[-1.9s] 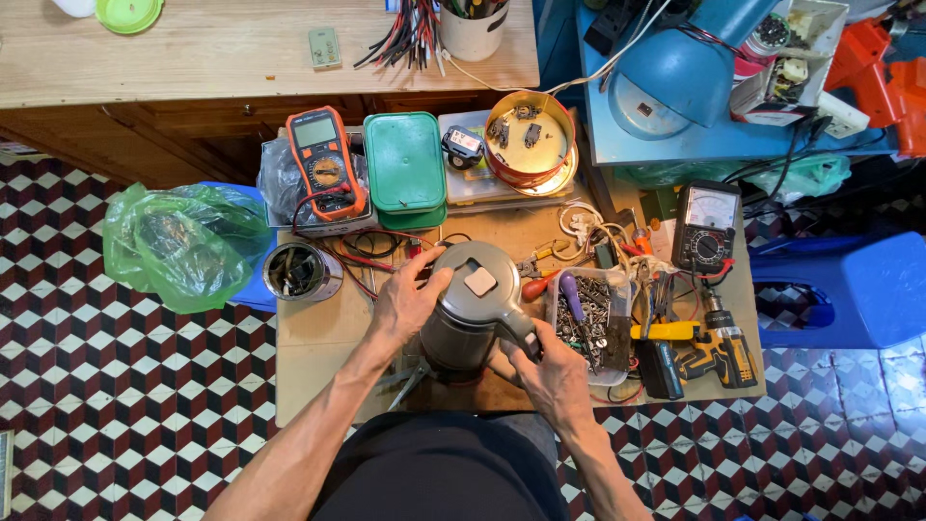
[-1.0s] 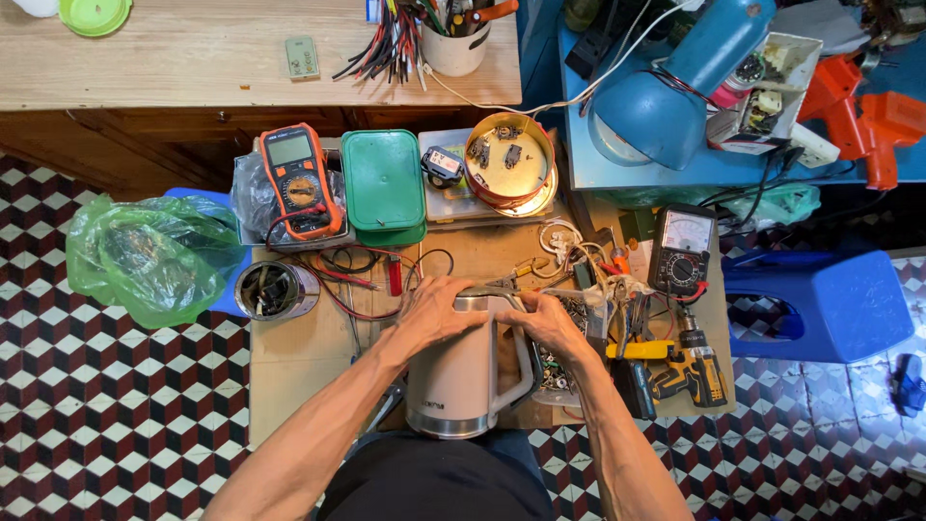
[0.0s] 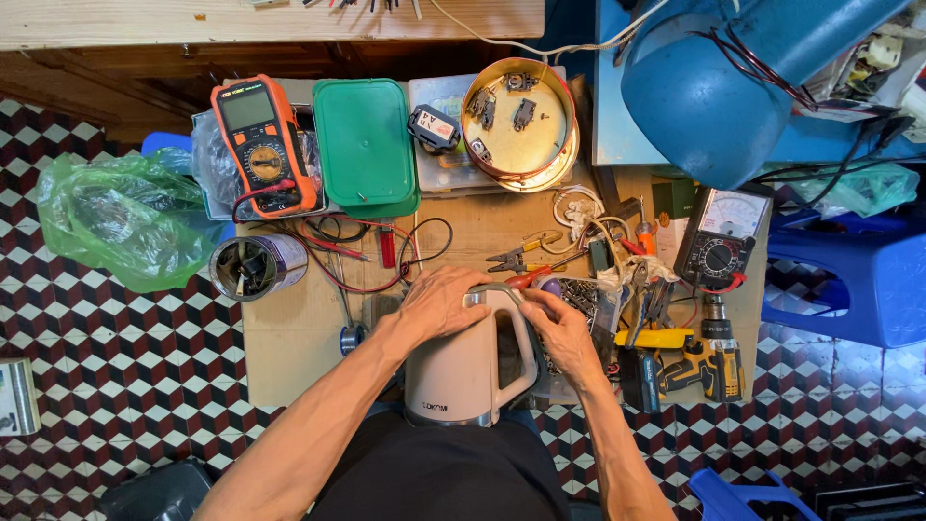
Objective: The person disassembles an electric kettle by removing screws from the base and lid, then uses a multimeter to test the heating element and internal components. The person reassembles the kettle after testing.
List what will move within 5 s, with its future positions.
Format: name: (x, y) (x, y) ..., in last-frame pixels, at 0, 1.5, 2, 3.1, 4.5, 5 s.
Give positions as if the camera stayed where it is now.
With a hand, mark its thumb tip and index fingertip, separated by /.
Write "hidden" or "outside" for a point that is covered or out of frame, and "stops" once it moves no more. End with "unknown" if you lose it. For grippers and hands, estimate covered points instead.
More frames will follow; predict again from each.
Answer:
purple-handled screwdriver: (566, 315) (566, 315) (566, 315) (566, 315) (566, 318) (584, 326)
left hand: (494, 309)/(495, 273) (458, 316)/(469, 276) (458, 284)/(453, 277) (441, 310)/(454, 260) (405, 388)/(413, 360) (476, 390)/(464, 352)
right hand: (521, 305)/(520, 291) (496, 334)/(481, 340) (480, 332)/(466, 341) (482, 298)/(463, 309) (548, 311)/(572, 290) (570, 326)/(588, 312)

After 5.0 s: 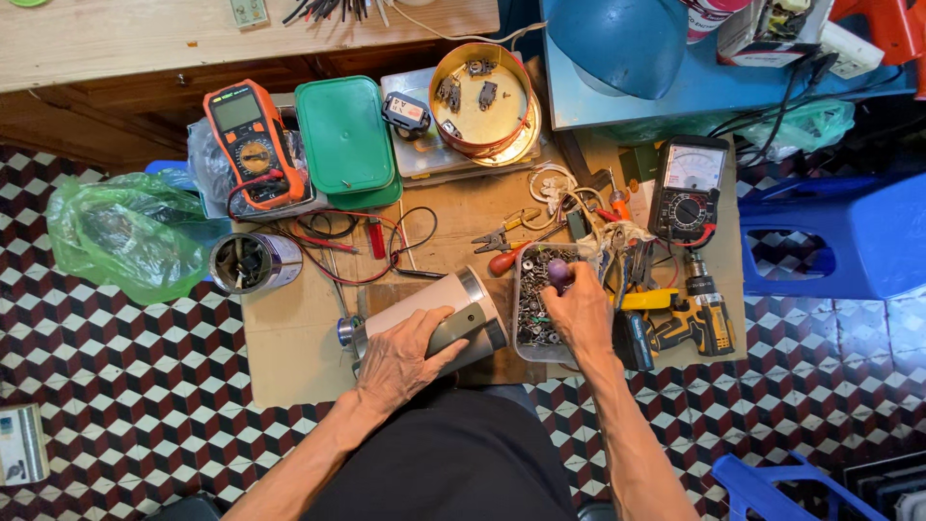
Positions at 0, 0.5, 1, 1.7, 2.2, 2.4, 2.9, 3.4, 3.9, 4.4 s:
beige electric kettle: (431, 327) (423, 344) (424, 356) (430, 360) (433, 365) (433, 364) (429, 361) (428, 360) stops
purple-handled screwdriver: (560, 275) (599, 373) (587, 423) (608, 426) (585, 443) (590, 455) (552, 443) (500, 444) (482, 414) hidden
left hand: (462, 344)/(448, 310) (467, 371)/(447, 339) (463, 389)/(460, 358) (476, 384)/(465, 354) (481, 388)/(468, 357) stops
right hand: (550, 284)/(567, 271) (590, 368)/(624, 357) (582, 420)/(619, 409) (605, 430)/(633, 428) (581, 451)/(598, 447) (592, 469)/(616, 455) (544, 434)/(574, 418) (492, 438)/(503, 416) (480, 438)/(490, 419) (486, 433)/(472, 398)

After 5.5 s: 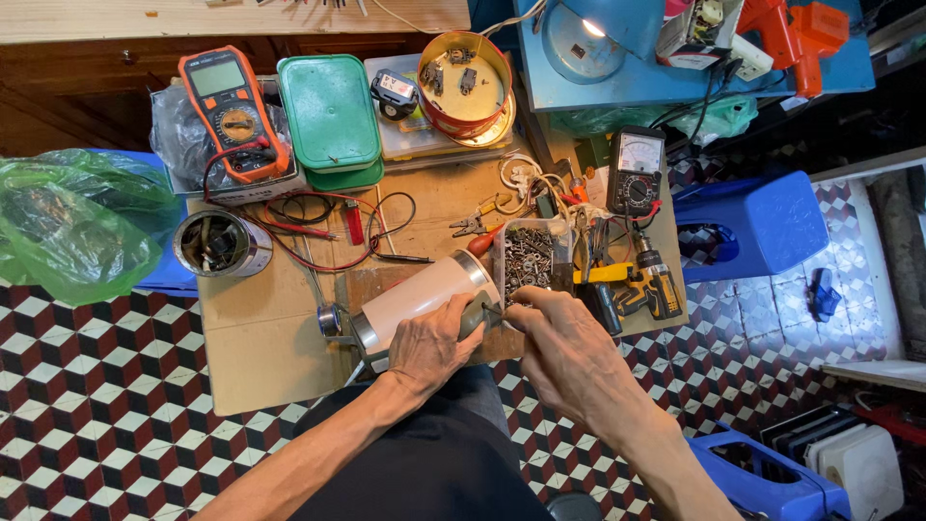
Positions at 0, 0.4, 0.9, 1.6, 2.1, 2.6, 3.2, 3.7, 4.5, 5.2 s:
beige electric kettle: (425, 308) (427, 310) (428, 310) (429, 318) (421, 313) (429, 218) (437, 202) stops
purple-handled screwdriver: (503, 316) (510, 319) (517, 322) (535, 347) (557, 393) (547, 293) (547, 278) (533, 273) stops
left hand: (481, 326)/(468, 301) (483, 330)/(472, 303) (484, 331)/(470, 303) (484, 357)/(454, 363) (480, 355)/(457, 361) (498, 253)/(476, 255) (499, 224)/(480, 231) stops
right hand: (522, 339)/(516, 311) (516, 337)/(512, 309) (527, 360)/(528, 318) (547, 386)/(540, 351) (567, 395)/(574, 382) (554, 295)/(543, 290) (547, 263)/(532, 265) (532, 280)/(533, 264) (532, 265)/(528, 274) (524, 275)/(531, 273)

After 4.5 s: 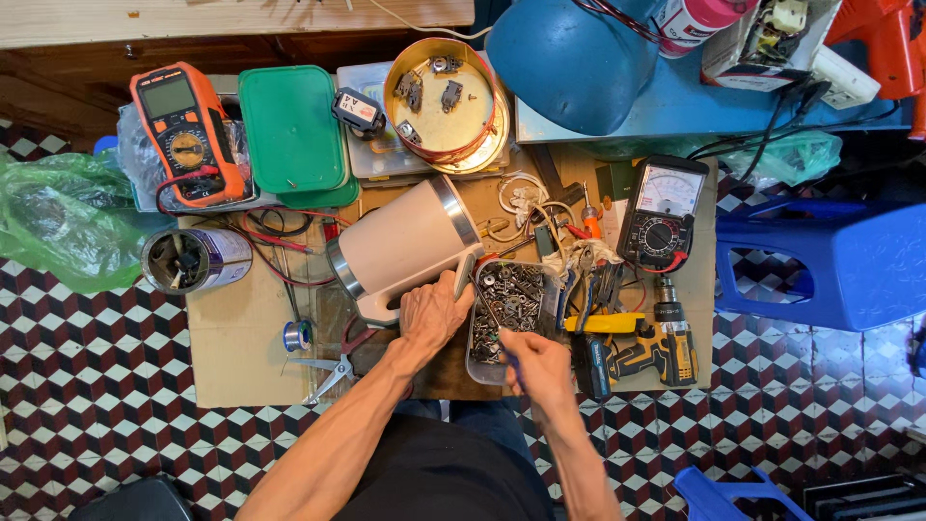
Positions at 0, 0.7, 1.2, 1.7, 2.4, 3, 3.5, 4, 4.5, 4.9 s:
left hand: (476, 281)/(453, 285) (475, 279)/(453, 285) (472, 283)/(446, 278) (465, 303)/(444, 280) (469, 308)/(444, 294) (470, 307)/(445, 294) (468, 305)/(444, 294) (470, 301)/(446, 291) stops
right hand: (510, 328)/(509, 334) (496, 342)/(511, 336) (494, 333)/(497, 334) (505, 332)/(512, 325) (497, 339)/(506, 329) (503, 336)/(510, 325) (505, 330)/(503, 324) (506, 327)/(500, 331) (492, 331)/(497, 314) (494, 329)/(499, 314)

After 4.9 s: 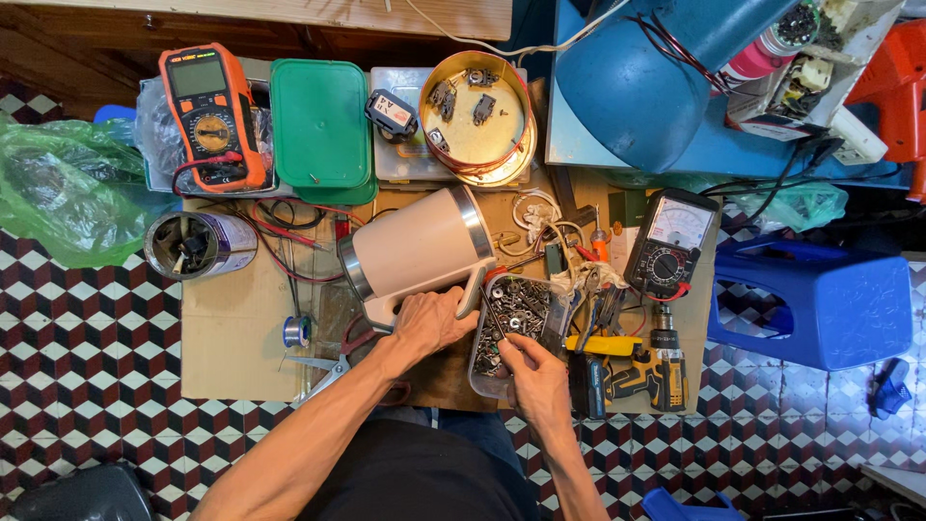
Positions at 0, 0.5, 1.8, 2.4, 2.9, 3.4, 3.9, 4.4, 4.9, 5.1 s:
beige electric kettle: (417, 253) (416, 253) (418, 253) (411, 253) (426, 264) (372, 273) (394, 278) (447, 232) (461, 225) (461, 223)
left hand: (481, 310)/(458, 304) (483, 302)/(465, 278) (480, 306)/(466, 282) (428, 285)/(414, 276) (423, 316)/(413, 303) (443, 338)/(434, 325) (427, 320)/(423, 291) (436, 285)/(422, 276) (454, 272)/(439, 263) (466, 272)/(451, 262)
right hand: (502, 345)/(506, 331) (505, 351)/(507, 332) (497, 346)/(503, 326) (520, 357)/(531, 333) (459, 293)/(472, 258) (443, 290)/(447, 264) (485, 269)/(482, 247) (480, 258)/(481, 231) (495, 245)/(496, 225) (506, 251)/(505, 230)

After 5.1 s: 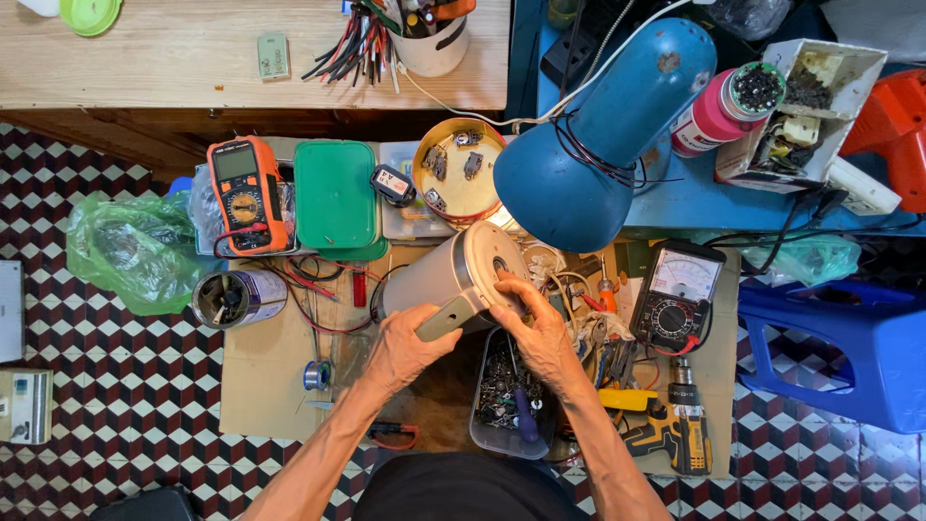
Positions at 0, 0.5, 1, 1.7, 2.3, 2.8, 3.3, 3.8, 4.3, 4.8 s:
beige electric kettle: (453, 284) (437, 292) (432, 307) (430, 302) (451, 306) (432, 311) (408, 307) (400, 300) (408, 312) (405, 315)
left hand: (457, 332)/(445, 321) (461, 333)/(448, 329) (459, 337)/(445, 333) (453, 341)/(439, 333) (447, 354)/(438, 332) (408, 365)/(397, 359) (390, 360)/(373, 349) (384, 348)/(366, 334) (407, 377)/(390, 367) (406, 382)/(389, 385)
right hand: (496, 311)/(497, 289) (503, 311)/(497, 293) (498, 308)/(493, 301) (500, 300)/(495, 295) (629, 424)/(632, 410) (615, 463)/(598, 463) (568, 455)/(569, 448) (626, 379)/(623, 374) (649, 387)/(647, 371) (606, 370)/(621, 360)

